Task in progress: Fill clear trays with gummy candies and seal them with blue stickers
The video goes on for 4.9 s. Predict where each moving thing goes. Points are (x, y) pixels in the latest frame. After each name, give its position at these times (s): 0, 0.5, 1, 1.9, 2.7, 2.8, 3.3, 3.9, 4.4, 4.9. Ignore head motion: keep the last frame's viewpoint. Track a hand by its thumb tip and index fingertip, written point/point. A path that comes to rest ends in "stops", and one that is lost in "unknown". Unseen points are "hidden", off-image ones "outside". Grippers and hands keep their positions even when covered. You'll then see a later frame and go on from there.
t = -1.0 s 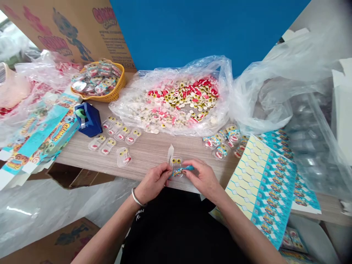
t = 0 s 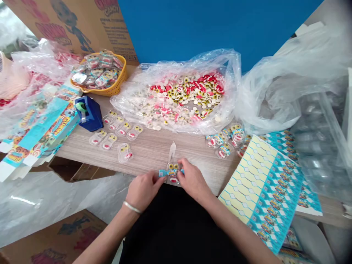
clear tray of gummy candies: (174, 173) (159, 185) (186, 167) (209, 170) (213, 164) (214, 166) (210, 164) (232, 137) (225, 140) (225, 140)
blue sticker strip: (172, 172) (160, 183) (185, 166) (208, 169) (212, 166) (213, 166) (210, 165) (232, 137) (225, 140) (225, 140)
blue and yellow sticker sheet: (264, 191) (264, 191) (264, 191) (264, 191) (264, 191) (264, 191) (264, 191) (321, 224) (340, 248) outside
left hand: (164, 177)/(156, 183) (160, 182)/(159, 182) (185, 166)/(180, 163) (212, 167)/(206, 165) (205, 162)/(202, 155) (207, 162)/(201, 153) (211, 161)/(207, 158) (233, 140)/(228, 132) (269, 180)/(264, 180) (277, 252)/(262, 209)
right hand: (180, 170)/(178, 164) (167, 182)/(167, 173) (197, 171)/(195, 166) (219, 170)/(215, 166) (219, 166)/(215, 166) (220, 167)/(216, 166) (214, 166)/(211, 166) (334, 223)/outside outside/(321, 252) (284, 238)/(275, 222)

